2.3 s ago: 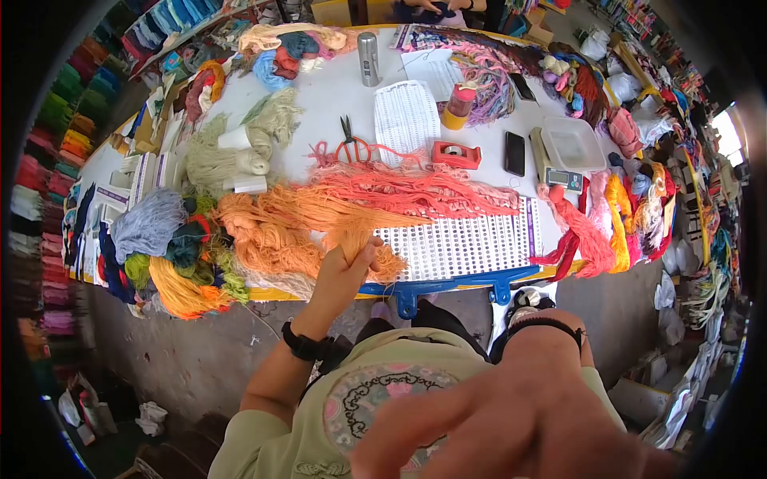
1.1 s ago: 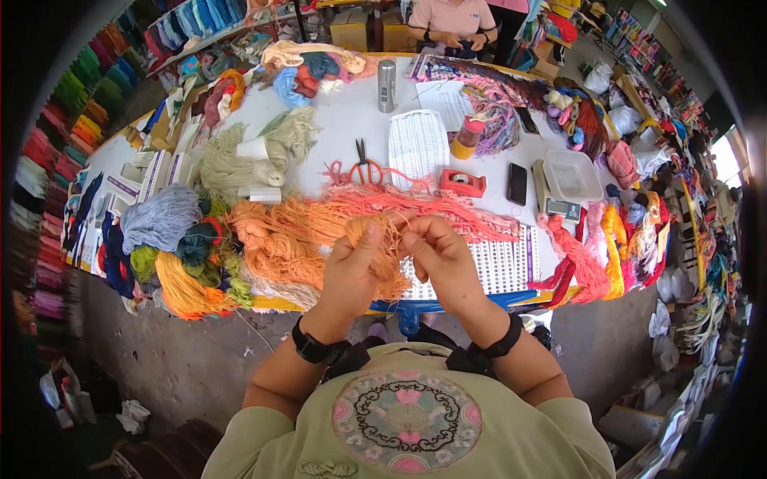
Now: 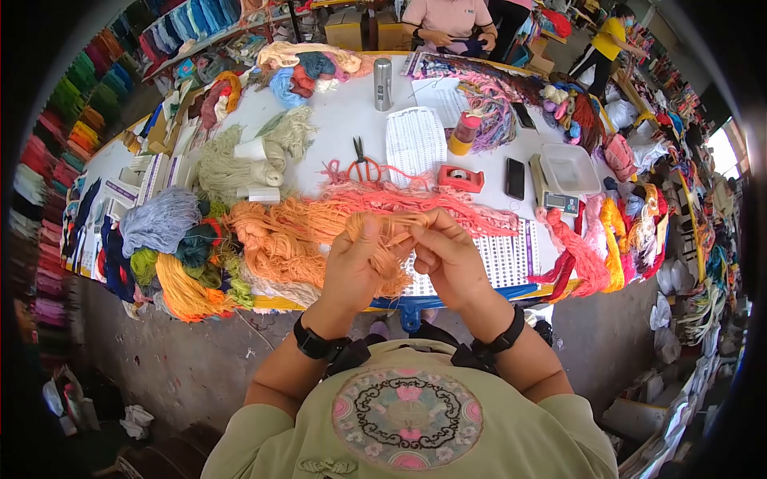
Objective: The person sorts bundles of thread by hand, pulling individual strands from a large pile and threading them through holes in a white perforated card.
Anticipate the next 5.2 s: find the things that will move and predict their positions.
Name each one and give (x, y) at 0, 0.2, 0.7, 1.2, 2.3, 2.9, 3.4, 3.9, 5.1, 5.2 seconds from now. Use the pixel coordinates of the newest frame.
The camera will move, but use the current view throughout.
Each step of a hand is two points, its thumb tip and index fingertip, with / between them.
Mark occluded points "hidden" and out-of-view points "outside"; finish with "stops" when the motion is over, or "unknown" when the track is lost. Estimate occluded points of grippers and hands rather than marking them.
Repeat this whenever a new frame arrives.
thin bunch of orange strands: hidden hidden hidden (419, 234) (517, 281) (533, 266) stops
left hand: (362, 217)/(400, 217) (355, 216)/(401, 213) (377, 228)/(396, 225) (377, 226)/(390, 226) (382, 236)/(387, 244) (387, 243)/(390, 258) stops
right hand: (417, 229)/(418, 231) (410, 227)/(408, 225) (393, 241)/(389, 234) (439, 240)/(434, 242) (502, 237)/(503, 240) (485, 248)/(486, 251) stops

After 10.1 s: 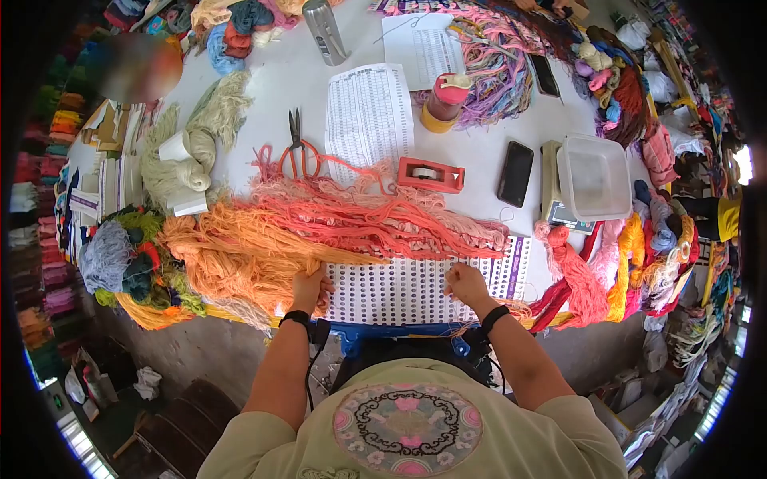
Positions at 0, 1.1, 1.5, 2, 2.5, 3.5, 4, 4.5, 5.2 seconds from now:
large orange thread bundle: (248, 272) (247, 271) (248, 273) (244, 276) (238, 282) (265, 277) (273, 277) (270, 272) (267, 274)
thin bunch of orange strands: (513, 307) (512, 306) (512, 309) (503, 315) (503, 337) (481, 303) (479, 301) (476, 297) (405, 273)
left hand: (324, 262)/(327, 282) (324, 263)/(326, 282) (325, 263)/(326, 282) (323, 266)/(326, 283) (304, 290)/(310, 294) (398, 271)/(395, 273) (398, 268)/(396, 269) (371, 254)/(368, 253) (402, 281)/(400, 276)
right hand: (449, 274)/(451, 282) (449, 273)/(450, 282) (449, 274)/(450, 282) (451, 283)/(452, 289) (467, 333)/(470, 334) (411, 271)/(414, 268) (409, 268)/(415, 261) (415, 268)/(420, 263) (408, 277)/(413, 265)

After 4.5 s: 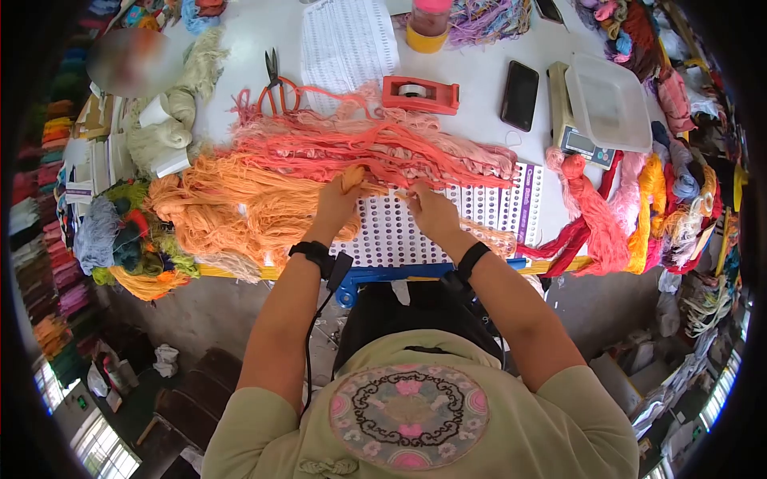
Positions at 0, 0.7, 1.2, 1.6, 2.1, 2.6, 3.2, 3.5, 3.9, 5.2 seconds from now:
large orange thread bundle: (249, 216) (246, 218) (232, 223) (199, 247) (144, 324) (122, 350) (122, 358) (125, 363) (129, 371) (191, 293)
thin bunch of orange strands: (482, 231) (399, 205) (354, 194) (325, 193) hidden hidden hidden hidden hidden hidden
thin bunch of orange strands: hidden hidden hidden hidden hidden (179, 346) (176, 373) (173, 374) (198, 396) (364, 294)
left hand: (359, 186)/(357, 186) (395, 215)/(394, 209) (315, 190)/(320, 192) (218, 196)/(237, 192) (189, 324)/(247, 276) (140, 348)/(176, 324) (144, 370)/(165, 357) (137, 368)/(165, 363) (155, 393)/(175, 386) (153, 252)/(161, 264)
right hand: (409, 199)/(415, 193) (401, 209)/(408, 196) (400, 216)/(409, 201) (382, 215)/(393, 202) (269, 325)/(267, 310) (208, 365)/(209, 357) (190, 378)/(191, 373) (201, 389)/(198, 374) (209, 388)/(209, 388) (561, 294)/(540, 282)

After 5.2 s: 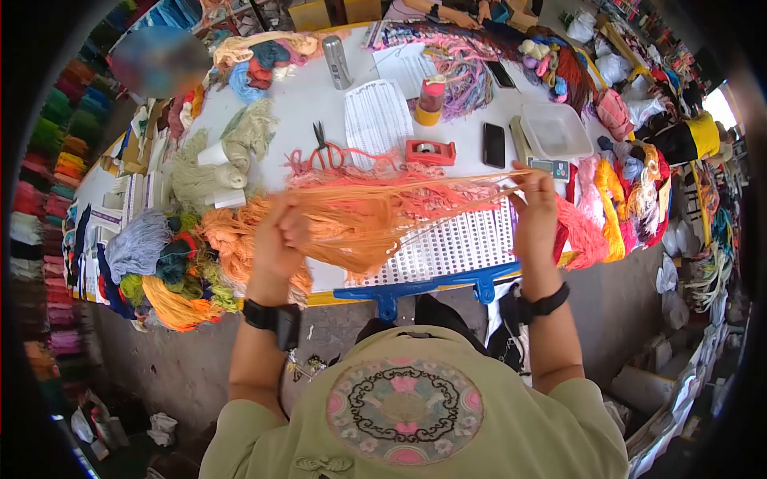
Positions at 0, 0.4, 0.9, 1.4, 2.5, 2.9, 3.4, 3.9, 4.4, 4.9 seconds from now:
large orange thread bundle: (306, 234) (281, 244) (312, 227) (318, 228) (320, 229) (308, 220) (304, 211) (310, 216) (298, 224) (287, 217)
thin bunch of orange strands: (449, 182) (518, 245) (513, 221) (499, 217) (488, 226) (399, 215) (397, 212) hidden hidden hidden
left hand: (282, 197)/(290, 205) (198, 240)/(199, 244) (404, 213)/(407, 213) (424, 222)/(420, 231) (434, 225)/(436, 230) (364, 206)/(369, 212) (362, 186)/(375, 189) (413, 190)/(432, 186) (403, 199)/(423, 197) (393, 198)/(417, 193)
right hand: (531, 178)/(520, 178) (612, 214)/(612, 216) (465, 207)/(463, 208) (436, 218)/(439, 215) (433, 218)/(432, 214) (434, 225)/(438, 217) (421, 213)/(426, 210) (432, 209)/(427, 210) (440, 210)/(435, 210) (405, 219)/(401, 213)

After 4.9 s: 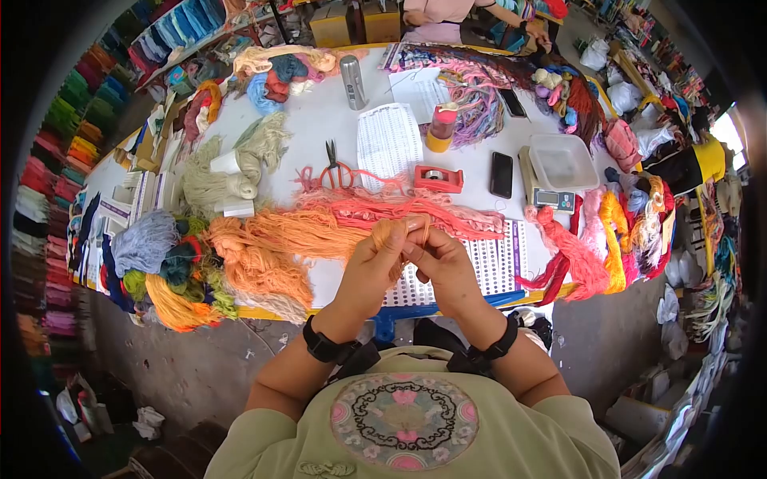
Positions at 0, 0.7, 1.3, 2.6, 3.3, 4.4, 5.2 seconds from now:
large orange thread bundle: (294, 237) (297, 218) (300, 214) (298, 226) stops
left hand: (396, 228)/(420, 223) (406, 221)/(411, 197) (411, 219)/(415, 193) (399, 218)/(412, 209) (390, 216)/(417, 213) (408, 224)/(424, 214) (396, 218)/(416, 213)
right hand: (406, 248)/(403, 241) (406, 213)/(402, 217) (411, 210)/(409, 215) (420, 229)/(414, 230) (412, 227)/(408, 229) (416, 232)/(412, 229) (410, 227)/(405, 230)

